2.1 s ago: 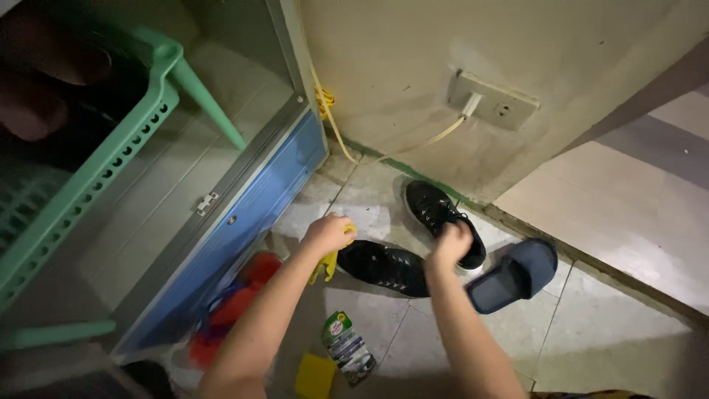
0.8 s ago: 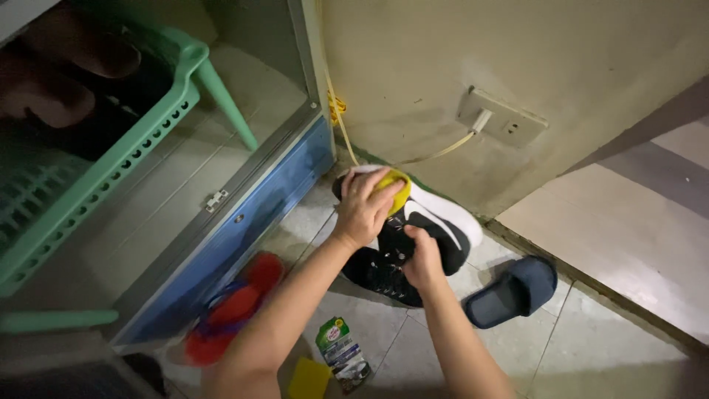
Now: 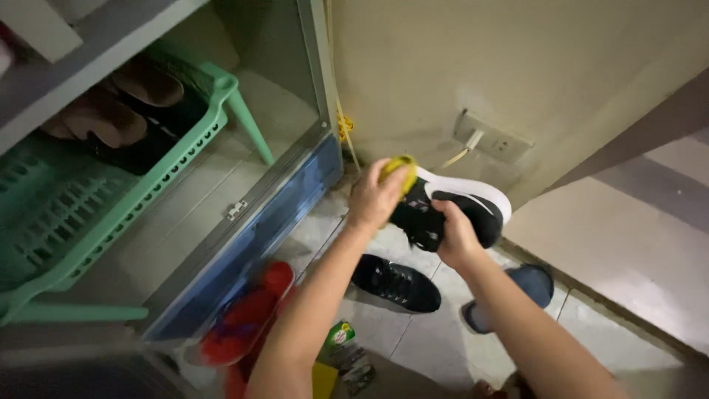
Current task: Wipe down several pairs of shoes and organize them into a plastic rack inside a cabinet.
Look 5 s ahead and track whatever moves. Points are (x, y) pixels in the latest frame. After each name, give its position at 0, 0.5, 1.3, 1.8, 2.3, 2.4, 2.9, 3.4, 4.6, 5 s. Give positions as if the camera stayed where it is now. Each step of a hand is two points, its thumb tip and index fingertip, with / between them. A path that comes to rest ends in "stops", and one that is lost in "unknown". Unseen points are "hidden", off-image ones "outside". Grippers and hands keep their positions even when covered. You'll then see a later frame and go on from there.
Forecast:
black sneaker with white sole: (445, 208) (429, 198) (389, 208) (388, 203) (383, 182) (389, 177) (416, 163) (409, 161) (388, 212) (404, 199)
yellow cloth: (400, 173) (421, 169) (322, 183) (369, 194) (370, 205) (387, 215) (360, 220) (388, 232) (416, 196) (374, 191)
left hand: (406, 179)/(409, 163) (423, 178)/(416, 164) (332, 184)/(317, 173) (378, 205)/(366, 191) (375, 210)/(357, 200) (391, 221)/(375, 210) (349, 207)/(335, 199) (390, 239)/(387, 221) (411, 214)/(414, 193) (396, 215)/(366, 175)
right hand: (438, 202)/(422, 204) (440, 181)/(414, 184) (406, 185)/(376, 192) (407, 189)/(389, 188) (422, 183)/(400, 179) (432, 179)/(406, 175) (453, 176)/(439, 163) (439, 171)/(422, 162) (379, 243)/(370, 224) (389, 235)/(383, 229)

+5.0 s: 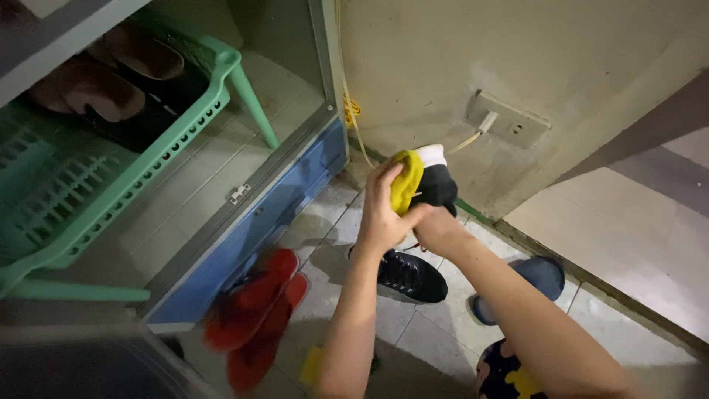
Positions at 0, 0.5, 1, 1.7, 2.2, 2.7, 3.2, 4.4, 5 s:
black sneaker with white sole: (430, 188) (391, 190) (405, 188) (405, 203) (427, 190) (433, 182) (441, 203) (414, 226) (398, 226)
black sneaker with white sole: (403, 274) (403, 274) (403, 274) (403, 274) (403, 274) (403, 274) (403, 274) (383, 255) (354, 244)
yellow cloth: (405, 180) (369, 190) (358, 187) (360, 222) (387, 211) (348, 220) (388, 228) (298, 304) (298, 304)
left hand: (428, 205)/(398, 164) (380, 196)/(359, 182) (372, 181)/(338, 168) (373, 174)/(368, 170) (402, 182)/(395, 166) (345, 205)/(338, 190) (395, 200)/(394, 194) (379, 268)/(367, 255) (362, 264)/(350, 228)
right hand: (415, 226)/(408, 219) (401, 226)/(393, 202) (452, 161)/(411, 166) (378, 257)/(393, 224) (394, 227)/(401, 202) (470, 160)/(455, 146) (465, 156)/(449, 156) (396, 220)/(410, 212) (403, 254)/(400, 229)

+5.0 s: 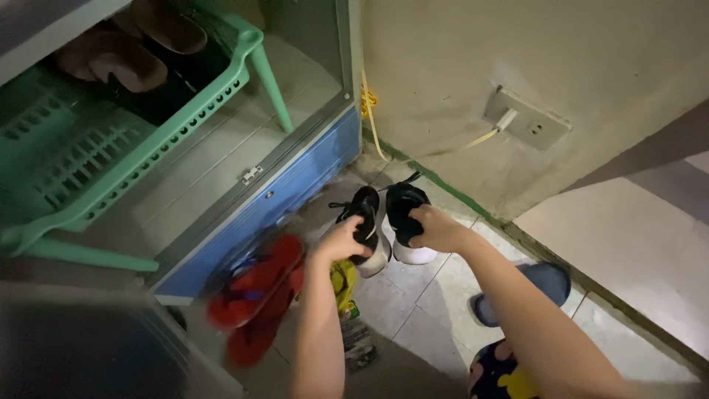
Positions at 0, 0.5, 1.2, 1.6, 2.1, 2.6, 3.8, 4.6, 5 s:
black sneaker with white sole: (409, 219) (375, 201) (287, 166) (273, 159) (251, 178) (243, 185) (53, 130) (122, 154) (281, 244)
black sneaker with white sole: (366, 227) (302, 204) (69, 249) (139, 221) (155, 230) (145, 243) outside outside (5, 290)
left hand: (369, 253)/(361, 218) (357, 238)/(360, 188) (265, 268)/(268, 212) (277, 260)/(246, 218) (252, 259)/(216, 246) (255, 269)/(219, 273) (58, 227)/outside (119, 276)/(72, 268) (254, 280)/(227, 257)
right hand: (411, 247)/(410, 223) (387, 249)/(383, 226) (330, 249)/(323, 217) (312, 245)/(304, 225) (292, 242)/(278, 223) (285, 252)/(275, 233) (157, 206)/(119, 182) (193, 260)/(170, 236) (277, 264)/(230, 217)

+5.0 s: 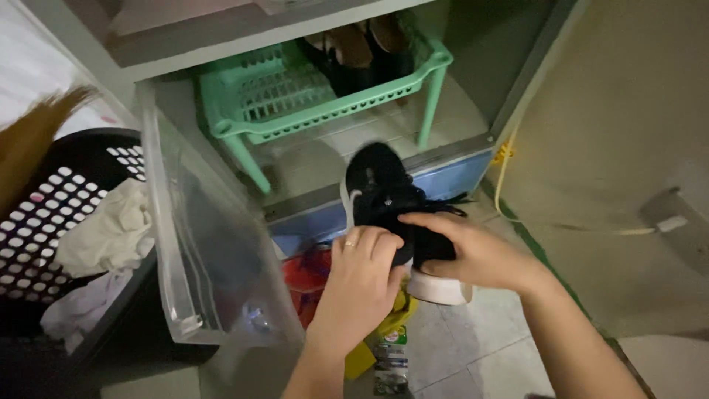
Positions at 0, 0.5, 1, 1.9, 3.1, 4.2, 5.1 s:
black sneaker with white sole: (438, 255) (468, 278) (474, 244) (560, 273) (374, 120) (360, 100) (359, 110)
black sneaker with white sole: (377, 199) (429, 246) (436, 198) (489, 236) (312, 149) (316, 144) (301, 138)
green plastic rack: (321, 86) (321, 86) (321, 86) (370, 123) (395, 138) (400, 132) (397, 128)
left hand: (406, 273)/(398, 244) (451, 242)/(443, 215) (302, 142)/(302, 137) (356, 165)/(345, 157) (382, 201)/(378, 191) (374, 195)/(378, 183) (371, 182)/(372, 173)
right hand: (425, 269)/(406, 215) (443, 276)/(441, 244) (446, 257)/(456, 222) (537, 306)/(550, 250) (378, 207)/(359, 201) (371, 182)/(362, 169) (338, 199)/(332, 164)

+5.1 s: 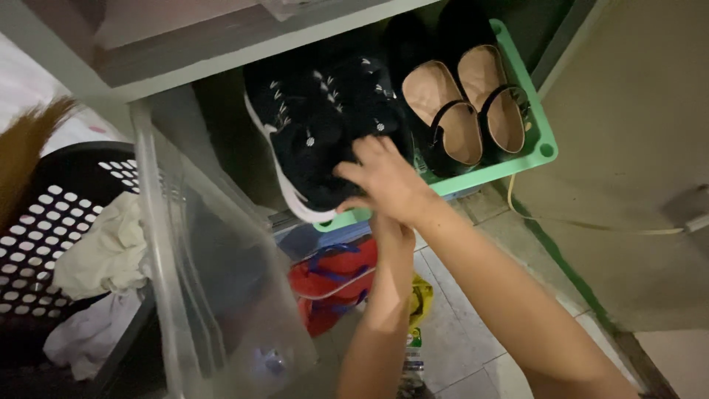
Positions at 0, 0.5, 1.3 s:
black sneaker with white sole: (366, 105) (353, 96) (315, 77)
black sneaker with white sole: (301, 139) (294, 122) (255, 95)
green plastic rack: (412, 133) (388, 128) (344, 99)
left hand: (380, 186)/(381, 175) (363, 177)/(349, 158) (307, 133)/(310, 126)
right hand: (346, 212)/(338, 174) (364, 189)/(335, 142) (459, 186)/(480, 154)

